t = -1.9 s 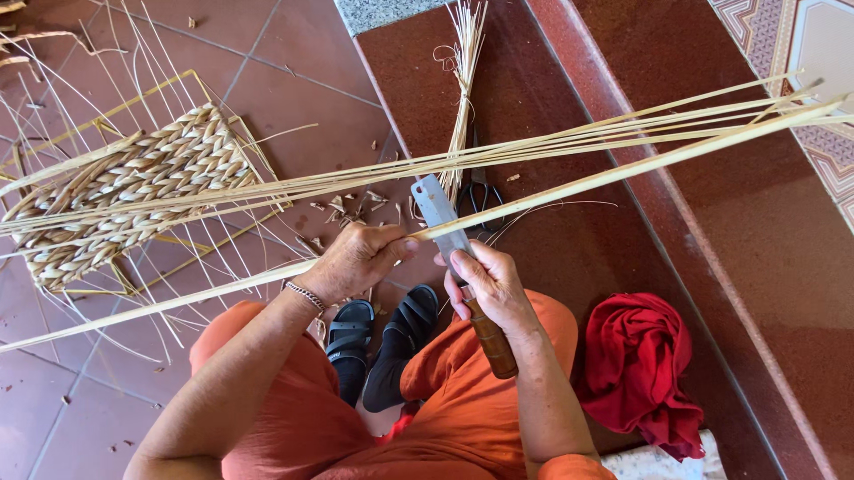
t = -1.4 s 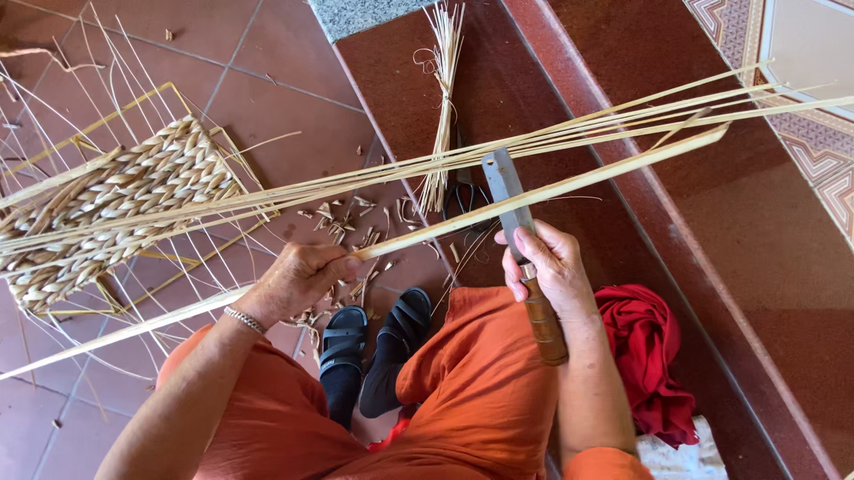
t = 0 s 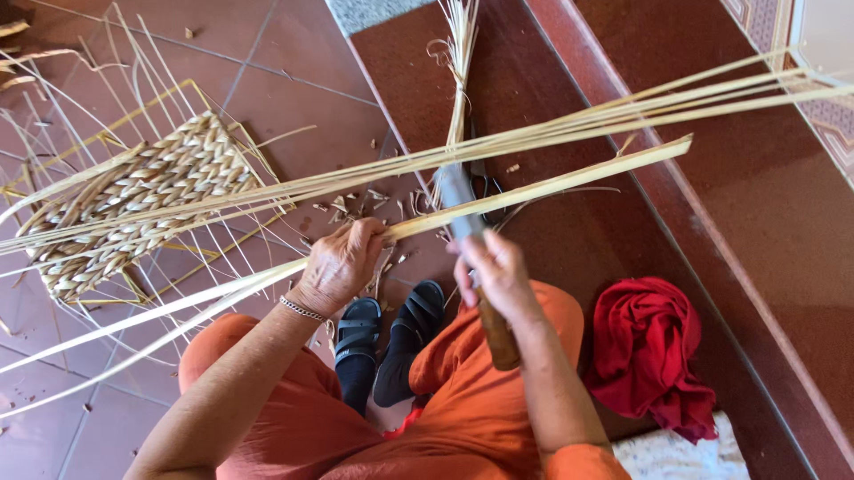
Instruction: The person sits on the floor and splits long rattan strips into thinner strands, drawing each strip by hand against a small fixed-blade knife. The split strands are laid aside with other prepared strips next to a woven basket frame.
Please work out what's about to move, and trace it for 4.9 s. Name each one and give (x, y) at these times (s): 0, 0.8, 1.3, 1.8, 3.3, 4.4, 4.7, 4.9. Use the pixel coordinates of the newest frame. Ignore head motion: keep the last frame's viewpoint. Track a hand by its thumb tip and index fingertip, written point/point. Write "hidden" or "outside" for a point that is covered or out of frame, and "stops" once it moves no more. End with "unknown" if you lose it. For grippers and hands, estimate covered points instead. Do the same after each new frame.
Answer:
wooden-handled knife: (478, 271) (457, 272) (514, 268) (685, 269) (460, 295) (492, 347) (434, 373) (452, 416)
long wide rattan strip: (354, 245) (343, 261) (329, 270) (263, 250) (293, 303) (309, 322) (316, 315) (300, 320)
long rattan strip with frayed tip: (200, 317) (192, 300) (198, 292) (113, 305) (209, 392) stops
thin rattan sliver: hidden hidden hidden hidden hidden hidden (424, 311) (413, 338)
left hand: (384, 239)/(376, 226) (388, 255)/(378, 252) (364, 268)/(348, 272) (278, 248)/(272, 258) (346, 284)/(346, 273) (399, 284)/(397, 275) (405, 275)/(407, 269) (401, 263)/(405, 262)
right hand: (468, 238)/(453, 251) (443, 248)/(429, 259) (505, 241)/(488, 251) (694, 235)/(665, 236) (450, 282)/(448, 246) (490, 338)/(507, 281) (437, 388)/(423, 338) (461, 431)/(436, 380)

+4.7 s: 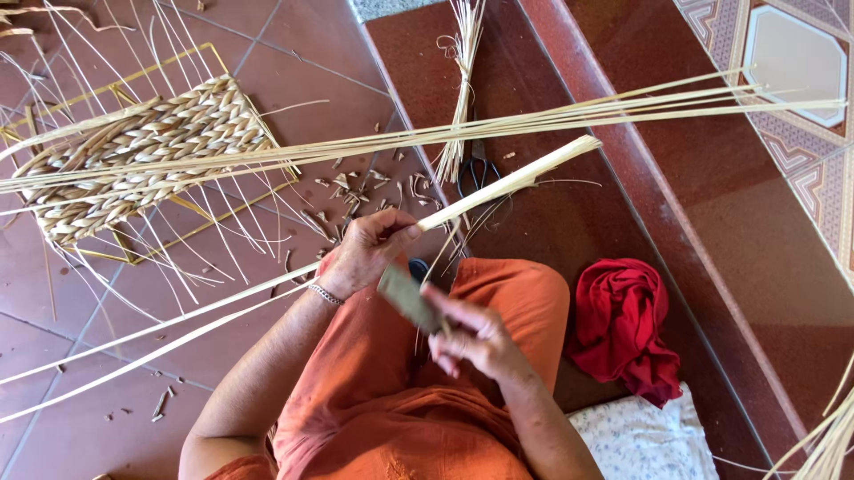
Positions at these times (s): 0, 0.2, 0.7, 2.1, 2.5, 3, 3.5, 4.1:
wooden-handled knife: (438, 323) (454, 360) (587, 317) (535, 257) (575, 258) (549, 279) (538, 248) (516, 233)
long wide rattan strip: (327, 267) (310, 271) (326, 261) (394, 248) (416, 243) (424, 252) (431, 241) (396, 235)
thin rattan sliver: (438, 256) (429, 276) (511, 258) (319, 132) hidden hidden hidden (344, 121)
left hand: (414, 234)/(414, 230) (410, 223)/(413, 225) (425, 244)/(436, 228) (279, 151)/(276, 165) (161, 81)/(158, 83) unknown
right hand: (440, 337)/(429, 290) (462, 374)/(440, 328) (604, 329)/(592, 261) (548, 248)/(527, 209) (590, 243)/(565, 211) (564, 267)/(538, 232) (553, 243)/(526, 206) (518, 231)/(507, 180)

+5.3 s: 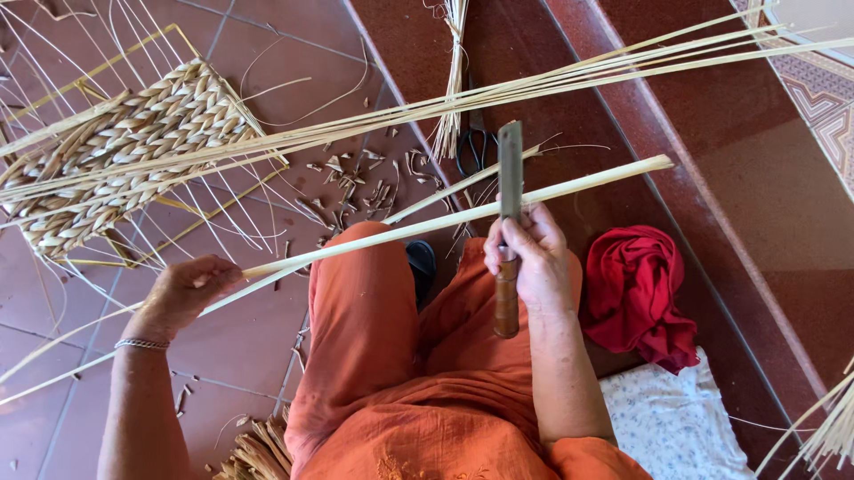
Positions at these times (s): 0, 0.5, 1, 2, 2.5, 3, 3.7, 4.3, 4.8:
wooden-handled knife: (508, 233) (435, 270) (458, 253) (479, 316) (479, 328) (476, 342) (475, 349) (483, 334) (474, 340)
long wide rattan strip: (347, 248) (291, 281) (258, 282) (209, 323) (215, 291) (216, 288) (206, 286) (224, 297) (261, 296)
left hand: (244, 276)/(247, 269) (392, 253)/(391, 247) (392, 263)/(391, 237) (410, 260)/(409, 245) (416, 307)/(418, 289) (419, 320)/(425, 304) (420, 329)/(427, 315) (411, 331)/(419, 282) (417, 329)/(421, 314)
right hand: (503, 224)/(497, 207) (432, 259)/(428, 245) (458, 245)/(457, 231) (481, 286)/(469, 265) (495, 311)/(446, 275) (492, 334)/(440, 297) (492, 342)/(440, 302) (505, 335)/(452, 296) (499, 343)/(440, 299)

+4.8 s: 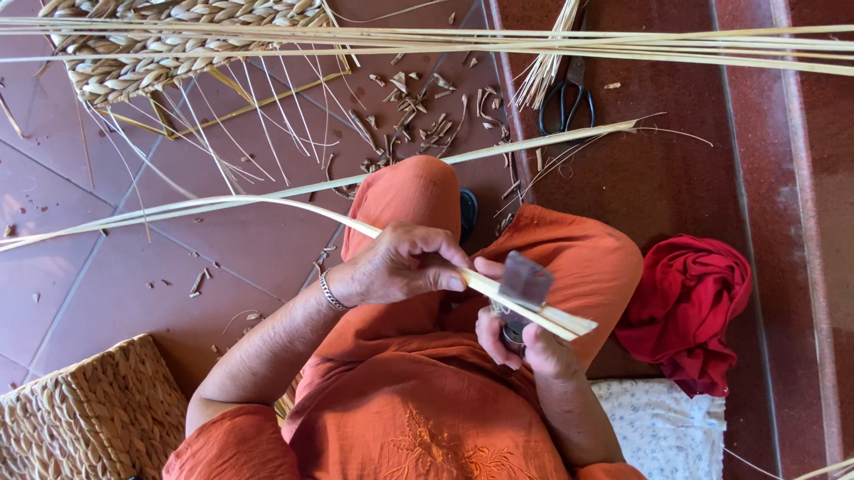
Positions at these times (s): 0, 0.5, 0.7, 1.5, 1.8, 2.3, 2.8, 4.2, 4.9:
wooden-handled knife: (518, 313) (554, 303) (555, 308) (580, 299) (510, 298) (575, 295) (516, 281) (583, 236) (529, 260)
long wide rattan strip: (307, 207) (347, 248) (356, 245) (446, 252) (458, 267) (468, 253) (465, 245) (461, 210) (475, 232)
left hand: (458, 285)/(465, 271) (455, 281)/(466, 250) (449, 278)/(459, 260) (444, 263)/(452, 246) (475, 280)/(485, 264) (450, 265)/(462, 246) (484, 266)/(486, 227) (434, 233)/(432, 191) (501, 244)/(504, 227)
right hand: (547, 325)/(490, 260) (574, 314)/(515, 258) (590, 320)/(528, 255) (618, 316)/(565, 246) (539, 303)/(495, 248) (606, 305)/(553, 246) (545, 275)/(496, 231) (578, 229)/(577, 197) (520, 254)/(516, 231)

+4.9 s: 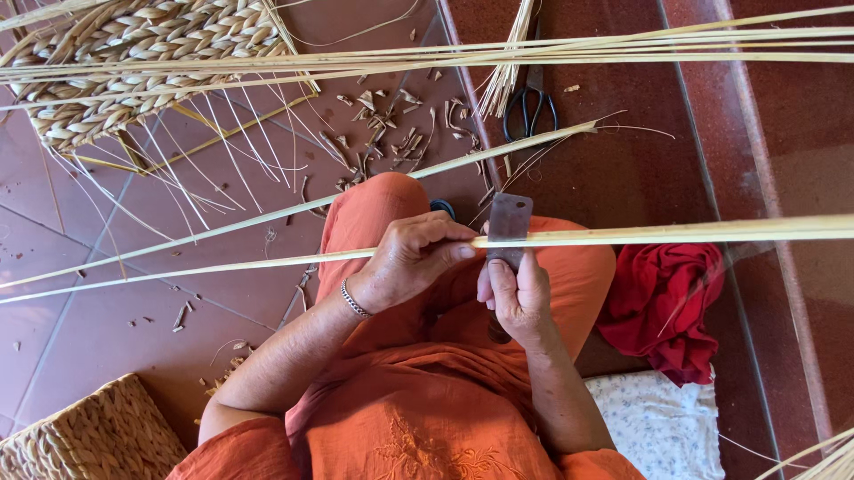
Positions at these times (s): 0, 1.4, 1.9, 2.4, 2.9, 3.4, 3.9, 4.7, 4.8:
wooden-handled knife: (503, 267) (554, 250) (482, 264) (553, 249) (519, 255) (486, 258) (544, 240) stops
long wide rattan strip: (447, 244) (448, 224) (459, 241) (469, 218) (468, 224) (475, 233) (479, 215) stops
left hand: (472, 255)/(473, 238) (425, 236)/(430, 221) (472, 246)/(468, 238) (424, 233)/(430, 219) (430, 243)/(432, 217) (453, 238)/(455, 228) (416, 227)/(420, 213) stops
right hand: (494, 262)/(488, 239) (547, 239)/(546, 203) (479, 254)/(471, 233) (542, 238)/(539, 206) (513, 242)/(504, 218) (478, 249)/(472, 222) (543, 225)/(532, 203) (533, 221)/(520, 202) (537, 221)/(522, 203)

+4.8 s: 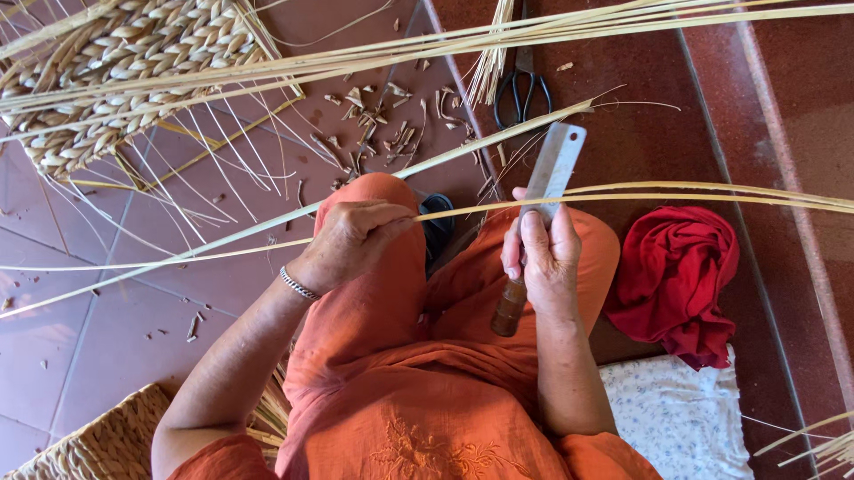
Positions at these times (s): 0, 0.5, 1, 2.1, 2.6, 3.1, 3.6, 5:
wooden-handled knife: (535, 229) (474, 248) (551, 228) (510, 237) (523, 236) (472, 249) (505, 239) (442, 259)
long wide rattan strip: (474, 209) (496, 221) (482, 209) (499, 213) (511, 212) (522, 221) (522, 209) (566, 198)
left hand: (410, 227)/(413, 214) (452, 231)/(457, 224) (404, 227)/(407, 222) (411, 240)/(418, 235) (411, 224)/(415, 219) (422, 240)/(426, 239) (397, 228)/(399, 219) (427, 229)/(420, 226)
right hand: (532, 213)/(515, 195) (465, 240)/(455, 214) (546, 214)/(534, 190) (500, 228)/(484, 206) (513, 226)/(500, 202) (467, 241)/(454, 218) (494, 224)/(479, 202) (431, 243)/(420, 234)

